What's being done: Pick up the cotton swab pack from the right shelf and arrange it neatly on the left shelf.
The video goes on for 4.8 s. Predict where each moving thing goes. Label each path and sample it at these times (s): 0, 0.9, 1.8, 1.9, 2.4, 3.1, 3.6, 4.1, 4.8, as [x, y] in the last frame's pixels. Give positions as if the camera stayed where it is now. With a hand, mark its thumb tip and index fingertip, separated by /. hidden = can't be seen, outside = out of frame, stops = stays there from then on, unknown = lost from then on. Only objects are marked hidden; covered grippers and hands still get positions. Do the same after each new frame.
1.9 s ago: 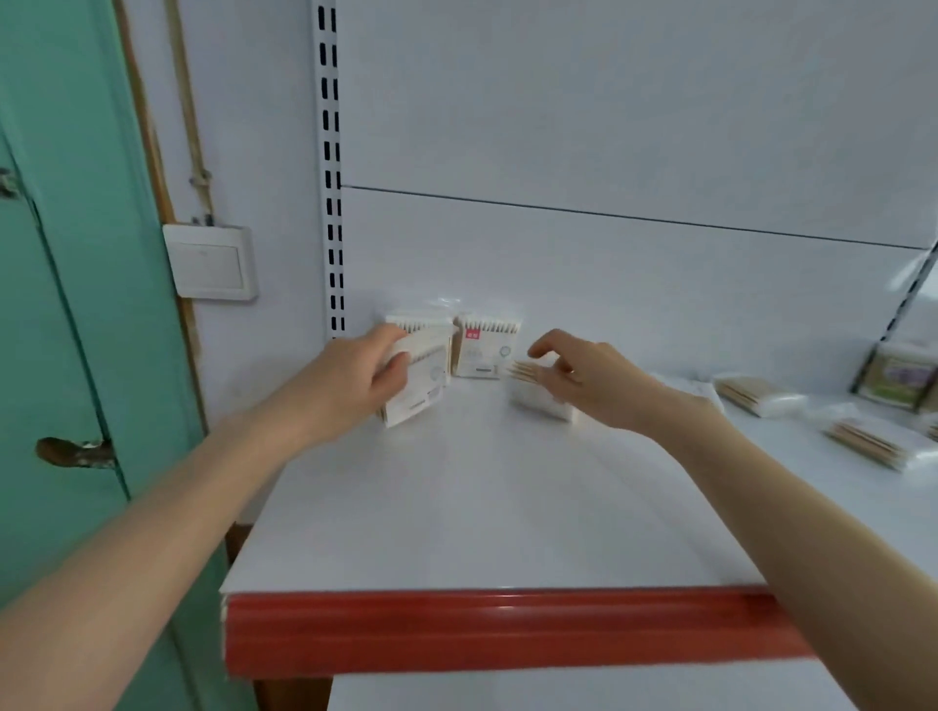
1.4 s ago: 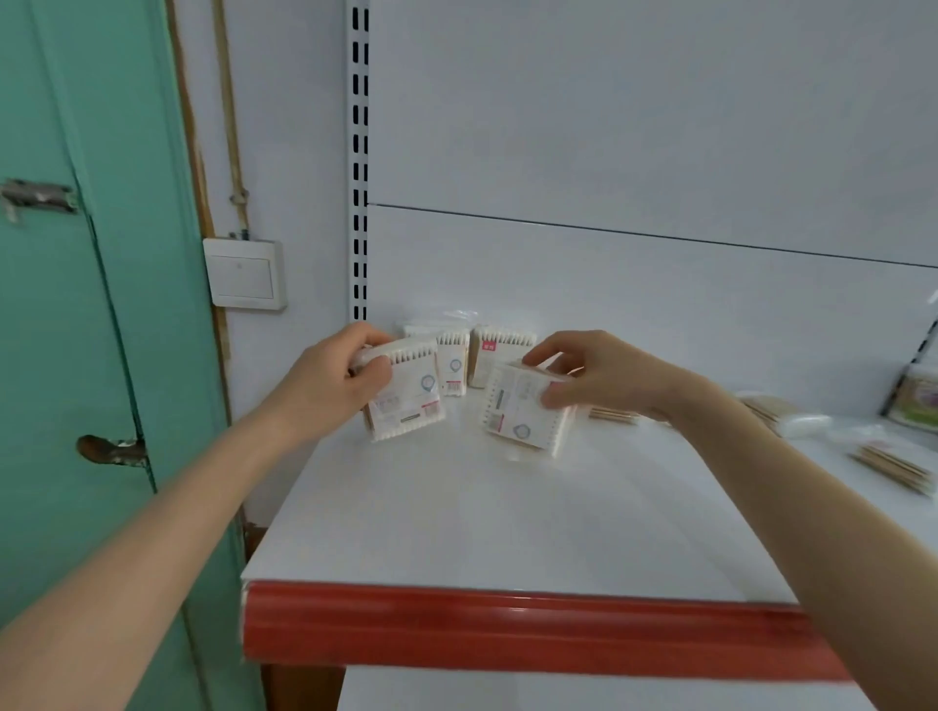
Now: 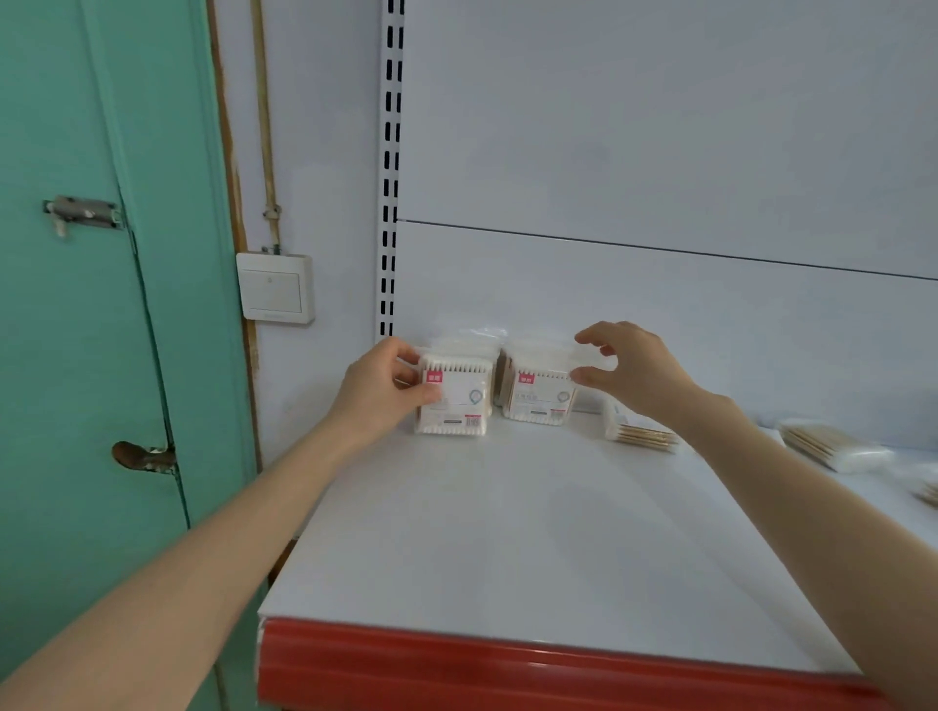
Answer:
red-label cotton swab pack: [640, 428] [640, 428] [640, 428] [636, 425] [691, 419] [480, 405] [338, 407] [355, 414] [570, 407]
red-label cotton swab pack: [751, 448] [751, 448] [751, 448] [751, 448] [751, 448] [661, 411] [502, 416] [462, 405] [462, 404]
left hand: [440, 392]/[423, 363] [454, 387]/[437, 352] [617, 501]/[604, 434] [632, 497]/[615, 433] [660, 415]/[632, 408] [455, 420]/[463, 408] [323, 421]/[327, 404] [342, 429]/[342, 414] [472, 530]/[468, 490]
right hand: [570, 367]/[573, 335] [539, 368]/[549, 338] [641, 412]/[648, 383] [635, 441]/[633, 407] [719, 430]/[700, 381] [660, 387]/[649, 383] [512, 396]/[525, 372] [463, 383]/[493, 354] [589, 386]/[592, 364]

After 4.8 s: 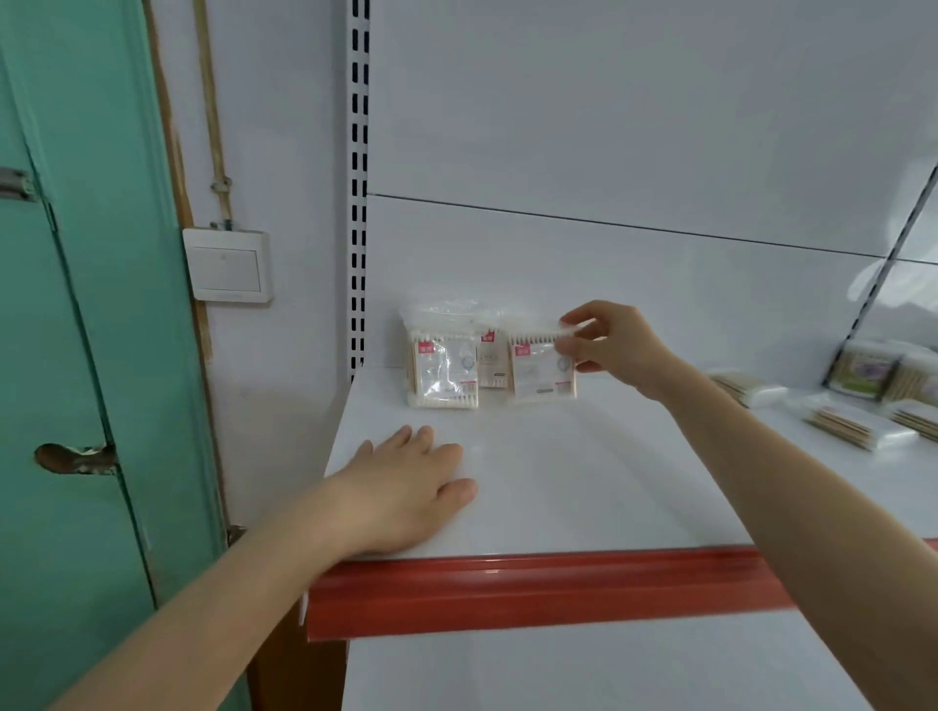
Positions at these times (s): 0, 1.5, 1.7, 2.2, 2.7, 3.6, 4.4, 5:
red-label cotton swab pack: [542, 367] [520, 363] [520, 363] [520, 363] [520, 363] [520, 363] hidden hidden
red-label cotton swab pack: [860, 427] [825, 401] [792, 378] [709, 362] [640, 344] [485, 363] [419, 394] [458, 396]
red-label cotton swab pack: [747, 388] [747, 388] [749, 384] [752, 373] [738, 347] [642, 342] [515, 371] [515, 375]
left hand: [475, 476]/[461, 446] [842, 419]/[775, 379] [880, 394]/[828, 372] [719, 369]/[713, 344] [680, 342]/[653, 326] [496, 364]/[496, 340] [425, 396]/[424, 370] [452, 409]/[429, 377]
right hand: [558, 347]/[558, 328] [824, 393]/[822, 364] [814, 348]/[790, 346] [744, 383]/[737, 347] [727, 374]/[727, 310] [648, 330]/[645, 311] [525, 361]/[540, 337] [480, 360]/[481, 340]

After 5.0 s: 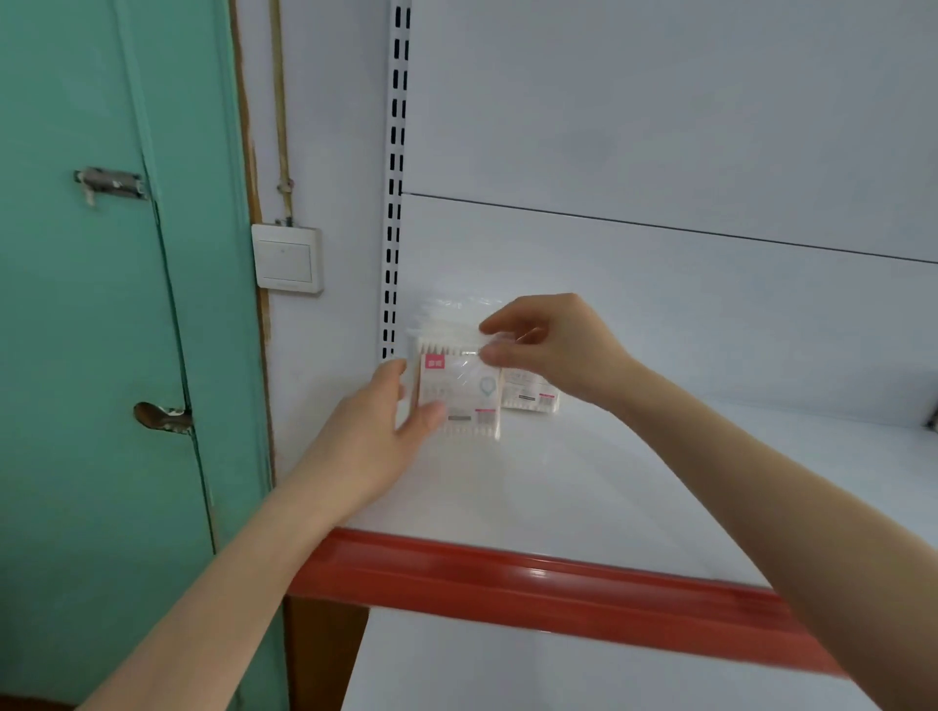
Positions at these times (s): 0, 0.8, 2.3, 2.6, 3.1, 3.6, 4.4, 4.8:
red-label cotton swab pack: outside outside [868, 440] [835, 406] [701, 379] [574, 380] [402, 398] [413, 389]
red-label cotton swab pack: hidden hidden outside outside outside [812, 423] [556, 375] [538, 399]
left hand: [444, 398]/[430, 367] [501, 425]/[484, 396] outside outside outside/[876, 386] [711, 394]/[638, 368] [425, 397]/[403, 378] [431, 384]/[418, 369]
right hand: [479, 353]/[480, 333] [515, 313]/[517, 303] outside outside outside [752, 421]/[740, 398] [554, 353]/[557, 327] [538, 342]/[556, 300]

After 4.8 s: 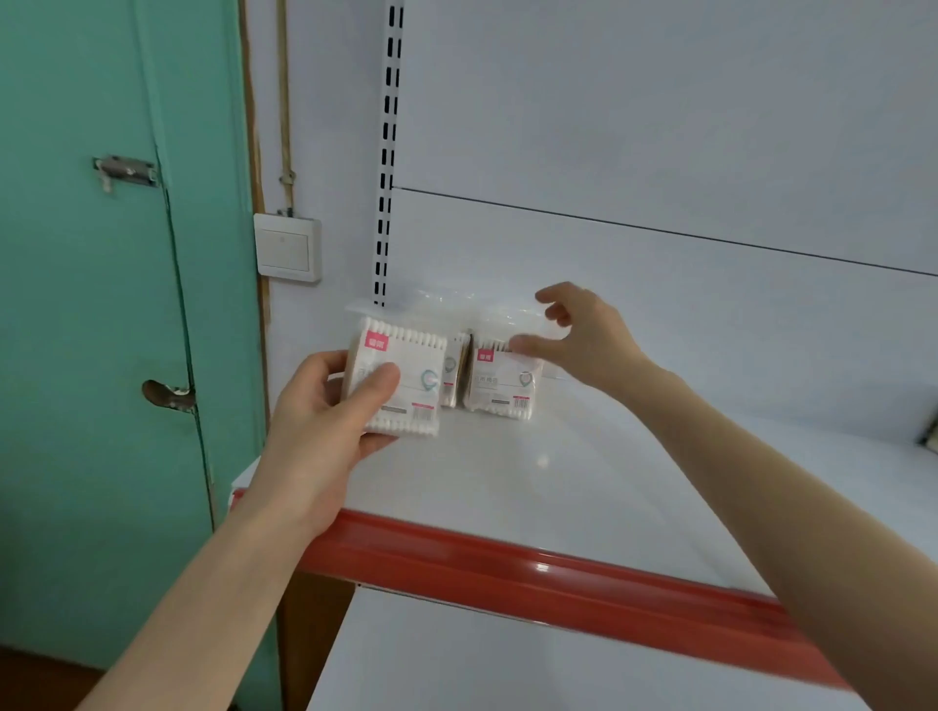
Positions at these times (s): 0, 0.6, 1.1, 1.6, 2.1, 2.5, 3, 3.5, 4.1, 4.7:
red-label cotton swab pack: [399, 378] [508, 365] [425, 374] [436, 368] stops
left hand: [391, 369]/[382, 355] [490, 427]/[462, 391] [480, 465]/[464, 474] [501, 474]/[466, 489] outside/[933, 560] outside outside outside outside outside
right hand: [509, 336]/[532, 297] [539, 333]/[547, 323] [443, 335]/[450, 324] [527, 307]/[525, 309] outside outside outside outside outside outside

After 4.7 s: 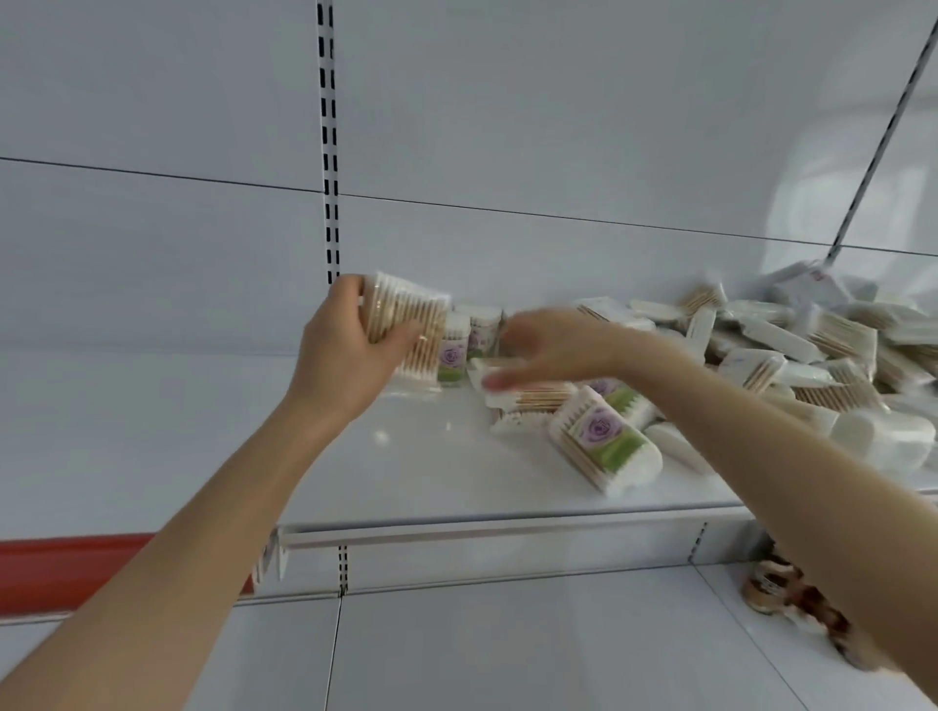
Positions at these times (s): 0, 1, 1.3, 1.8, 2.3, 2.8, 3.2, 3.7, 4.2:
red-label cotton swab pack: [406, 325] [360, 318] [189, 329] outside hidden hidden outside outside outside
red-label cotton swab pack: [523, 388] [444, 311] [286, 333] outside outside hidden outside outside outside
red-label cotton swab pack: hidden [477, 262] [384, 245] outside outside outside outside stops
left hand: [416, 314]/[386, 290] [403, 287]/[376, 304] [256, 333]/[211, 317] outside outside unknown
right hand: [483, 384]/[497, 342] [474, 280]/[473, 259] [386, 244]/[396, 233] outside outside outside outside outside outside

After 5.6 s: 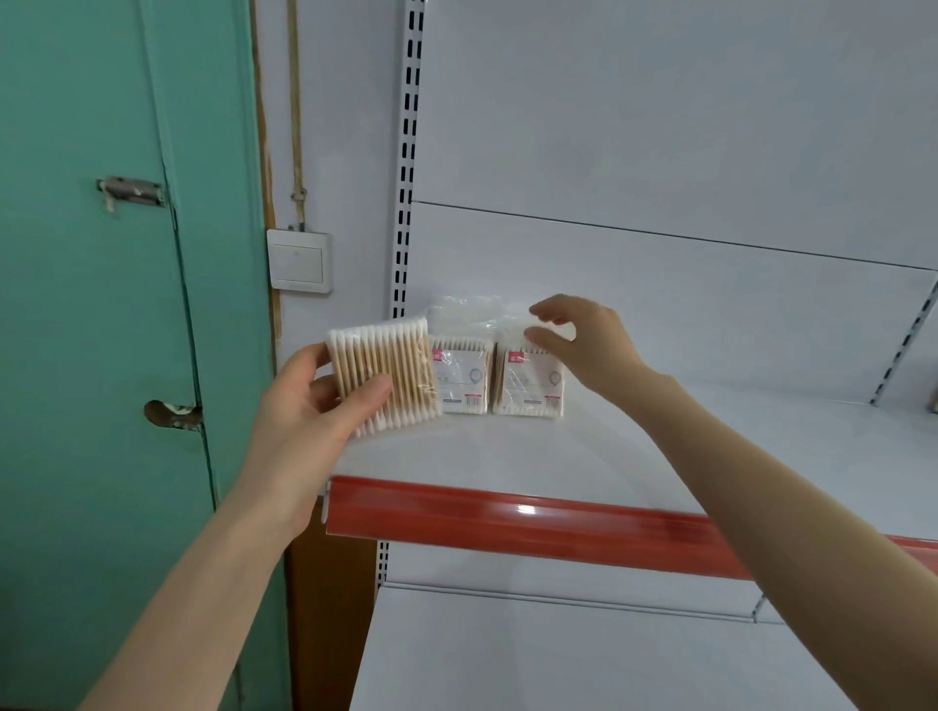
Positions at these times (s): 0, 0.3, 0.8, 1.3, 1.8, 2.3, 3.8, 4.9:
red-label cotton swab pack: [384, 375] [423, 355] [472, 342] [443, 348] [458, 372] [450, 385] hidden hidden
left hand: [385, 382]/[366, 338] [423, 367]/[400, 325] [445, 364]/[443, 319] [422, 352]/[401, 315] [472, 487]/[440, 492] [469, 481]/[438, 485] outside outside
right hand: [528, 324]/[530, 308] [472, 348]/[470, 331] [479, 302]/[484, 338] [463, 378]/[468, 367] [468, 336]/[463, 318] [436, 358]/[446, 329] outside outside

